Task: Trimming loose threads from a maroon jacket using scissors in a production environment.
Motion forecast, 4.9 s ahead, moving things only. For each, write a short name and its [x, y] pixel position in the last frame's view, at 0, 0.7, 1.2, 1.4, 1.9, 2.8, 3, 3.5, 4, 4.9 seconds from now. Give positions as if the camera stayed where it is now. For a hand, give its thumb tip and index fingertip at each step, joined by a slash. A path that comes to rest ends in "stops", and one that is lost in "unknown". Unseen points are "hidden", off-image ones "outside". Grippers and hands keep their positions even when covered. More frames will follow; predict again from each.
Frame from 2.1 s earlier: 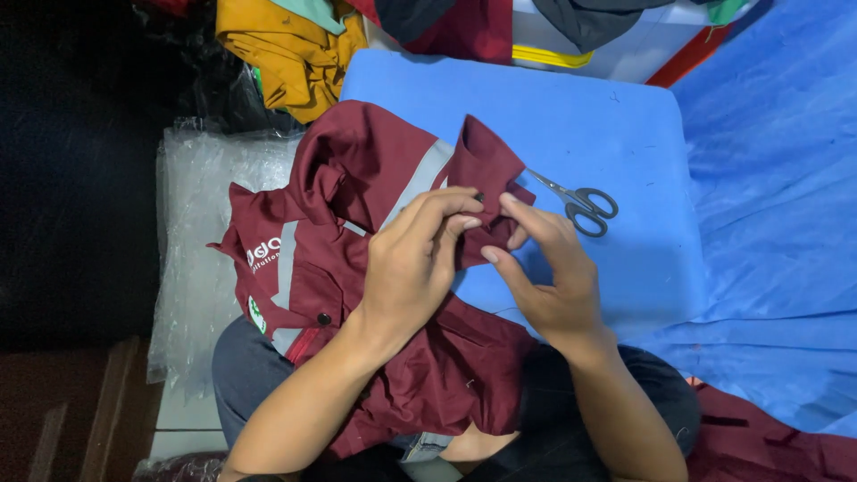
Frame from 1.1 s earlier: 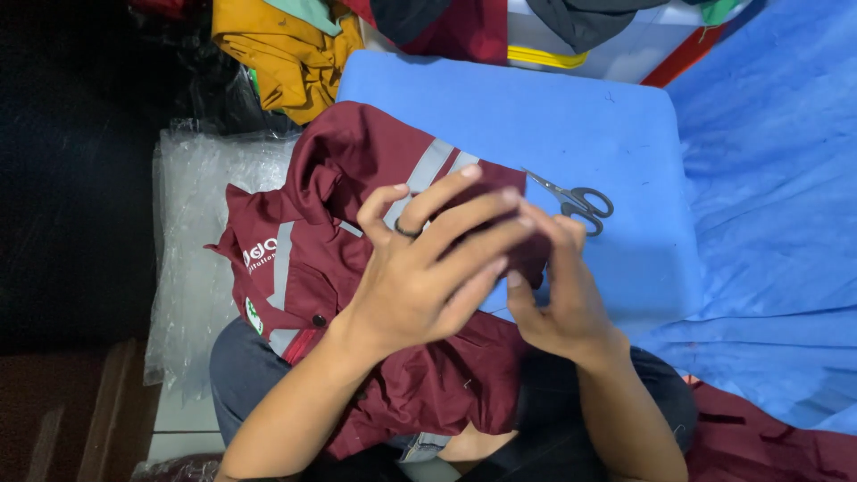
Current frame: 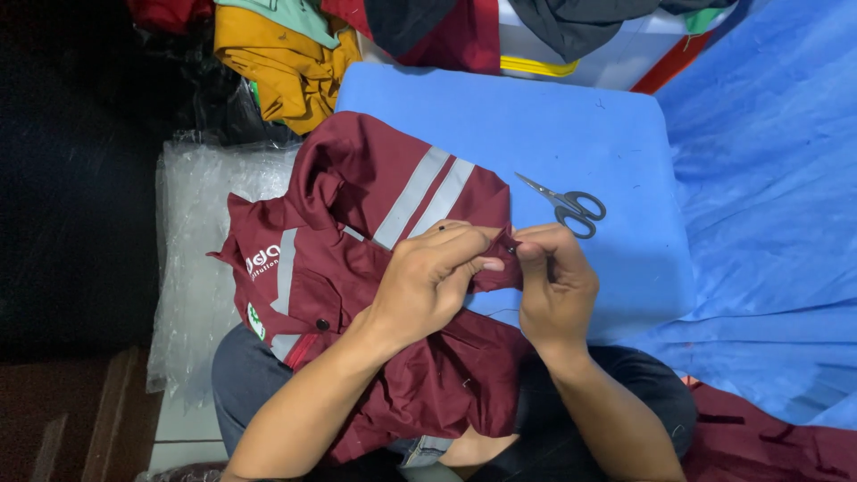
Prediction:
left hand: [494, 249]/[483, 275] [501, 253]/[480, 264] [460, 212]/[452, 250] [395, 172]/[407, 214] [528, 306]/[490, 182] [439, 200]/[479, 234] [439, 199]/[475, 214] [475, 243]/[477, 270] [457, 219]/[455, 183] [506, 264]/[507, 220]
right hand: [530, 236]/[514, 251] [549, 226]/[529, 246] [505, 256]/[506, 249] [568, 203]/[567, 187] [587, 345]/[515, 237] [536, 274]/[527, 218] [546, 225]/[534, 183] [646, 200]/[609, 161] [558, 221]/[567, 223] [504, 252]/[520, 229]

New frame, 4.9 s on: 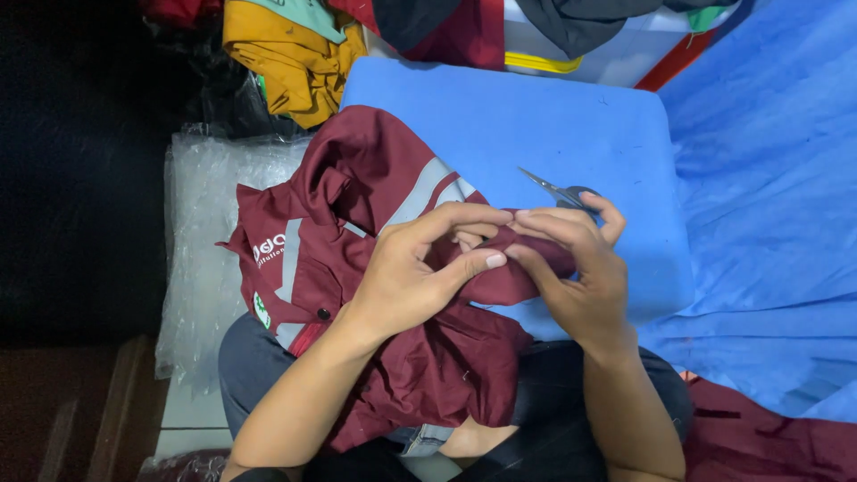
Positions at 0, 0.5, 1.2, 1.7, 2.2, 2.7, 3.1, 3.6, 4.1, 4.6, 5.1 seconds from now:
left hand: [509, 255]/[511, 212] [477, 232]/[477, 196] [489, 236]/[478, 163] [497, 233]/[481, 164] [488, 232]/[473, 163] [489, 234]/[480, 168] [491, 235]/[483, 168] [491, 238]/[486, 170] [498, 251]/[532, 220] [504, 246]/[516, 230] [497, 235]/[504, 231]
right hand: [507, 244]/[524, 222] [520, 230]/[530, 214] [520, 227]/[525, 215] [508, 262]/[508, 262] [539, 230]/[547, 203] [519, 244]/[526, 241] [536, 236]/[535, 224] [534, 247]/[533, 253] [530, 252]/[535, 257] [540, 241]/[537, 249] [521, 240]/[520, 232]

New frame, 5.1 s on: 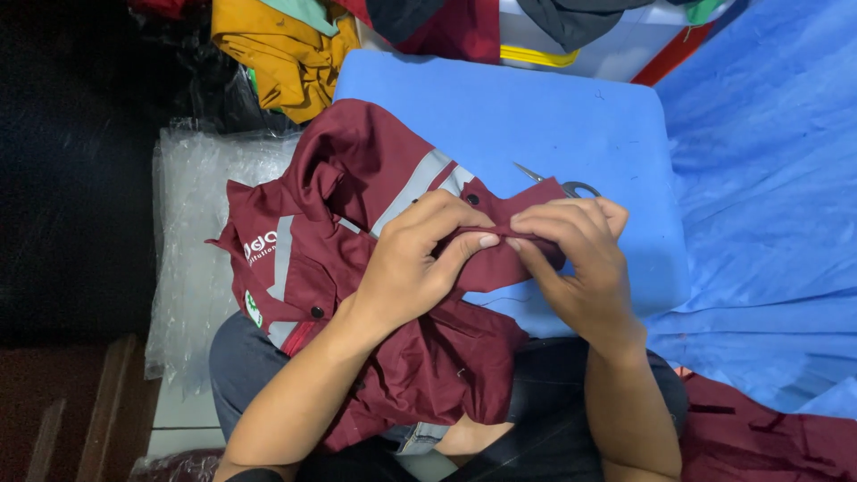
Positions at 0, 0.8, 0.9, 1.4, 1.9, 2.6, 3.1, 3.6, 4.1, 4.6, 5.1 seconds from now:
black-handled scissors: [562, 189] [562, 189] [562, 189] [562, 189] [562, 189] [562, 189] [562, 189] [562, 189] [583, 208] [594, 229] [617, 188]
left hand: [491, 230]/[498, 226] [455, 204]/[486, 209] [506, 255]/[502, 210] [469, 215]/[470, 224] [491, 238]/[495, 226] [464, 209]/[474, 200] [472, 212]/[481, 220] [478, 216]/[466, 183] [465, 213]/[478, 193] [489, 199]/[489, 205] [467, 187]/[473, 207]
right hand: [516, 235]/[515, 227] [510, 230]/[504, 227] [509, 234]/[503, 232] [497, 241]/[495, 236] [511, 231]/[510, 224] [525, 208]/[519, 217] [507, 219]/[505, 213] [604, 212]/[605, 191] [586, 229]/[593, 210] [613, 247]/[617, 227] [630, 223]/[647, 197]

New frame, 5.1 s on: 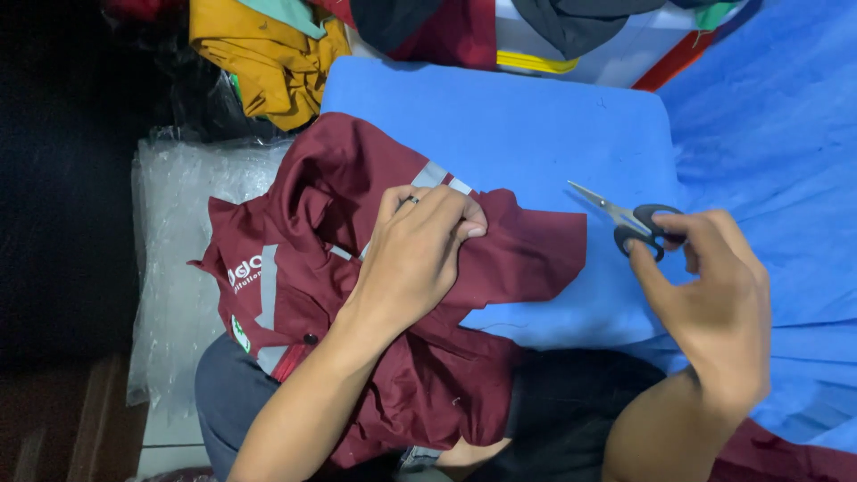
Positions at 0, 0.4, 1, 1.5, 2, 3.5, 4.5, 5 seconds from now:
black-handled scissors: [625, 220] [581, 243] [573, 238] [559, 236] [543, 234] [557, 237] [547, 246] [534, 248]
left hand: [463, 213]/[470, 235] [484, 236]/[487, 215] [483, 228]/[482, 236] [485, 228]/[485, 238] [481, 228]/[480, 240] [464, 212]/[468, 219] [462, 228]/[454, 229] [462, 236]/[452, 251]
right hand: [637, 246]/[655, 220] [595, 289]/[611, 262] [583, 287]/[604, 272] [579, 281]/[596, 267] [574, 279]/[591, 265] [596, 271]/[618, 264] [587, 277]/[607, 265] [577, 278]/[596, 267]

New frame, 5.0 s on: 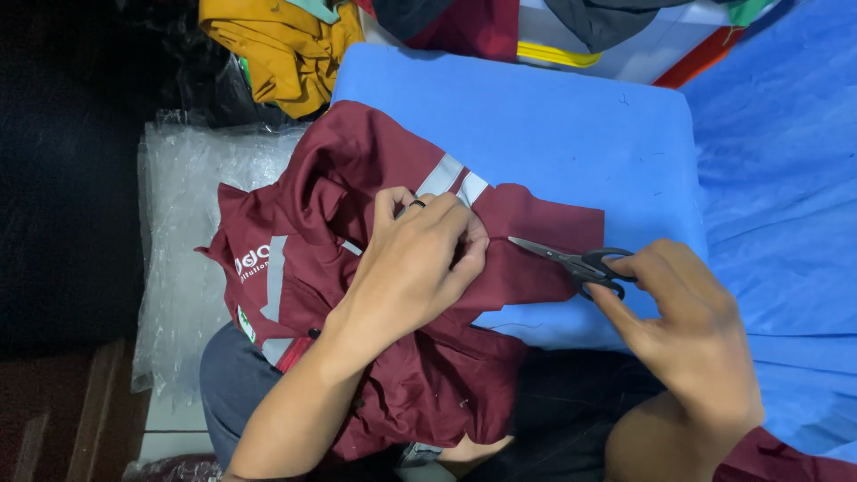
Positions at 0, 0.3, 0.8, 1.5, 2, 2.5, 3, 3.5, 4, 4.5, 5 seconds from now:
black-handled scissors: [573, 262] [569, 262] [561, 263] [564, 260] [561, 266] [552, 262] [591, 248] [584, 245] [579, 245] [576, 256] [564, 273]
left hand: [477, 237]/[466, 252] [479, 242]/[474, 258] [480, 245]/[476, 258] [483, 246]/[479, 257] [482, 245]/[476, 257] [485, 247]/[478, 257] [461, 211]/[464, 215] [459, 220]/[463, 230] [463, 227]/[463, 238] [475, 223]/[474, 233] [488, 232]/[489, 241]
right hand: [595, 284]/[614, 273] [591, 284]/[609, 273] [582, 280]/[597, 275] [587, 273]/[596, 274] [586, 282]/[596, 278] [579, 274]/[589, 279] [613, 265]/[634, 263] [602, 263]/[624, 258] [598, 265]/[619, 258] [594, 274]/[619, 269] [593, 287]/[615, 291]

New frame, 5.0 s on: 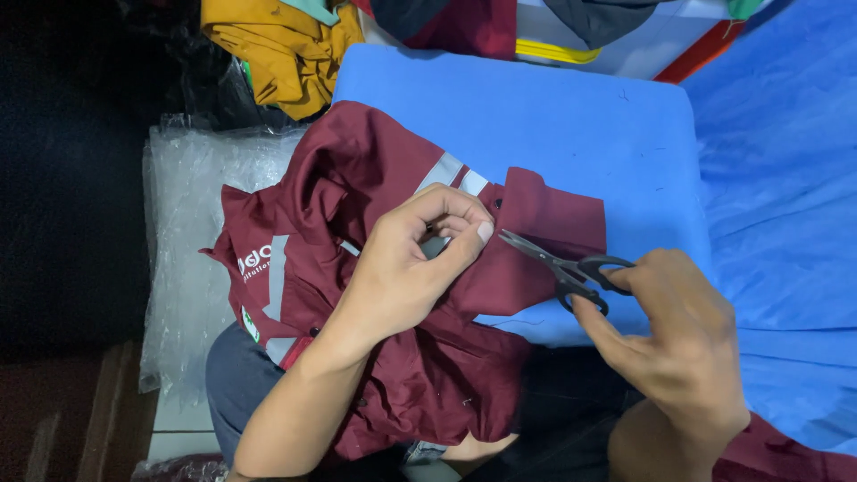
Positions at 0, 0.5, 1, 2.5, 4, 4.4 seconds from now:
maroon jacket with reflective stripes: [348, 269] [346, 267] [345, 269] [352, 273] [365, 266] [366, 268]
black-handled scissors: [562, 268] [558, 266] [555, 263] [576, 207] [632, 223] [614, 204]
left hand: [484, 228]/[485, 236] [483, 231]/[484, 240] [483, 235]/[484, 244] [469, 210]/[469, 217] [529, 291]/[510, 281] [506, 242]/[500, 226]
right hand: [591, 282]/[613, 285] [577, 287]/[612, 288] [576, 282]/[600, 282] [561, 218]/[573, 208] [604, 219]/[604, 219] [595, 201]/[601, 208]

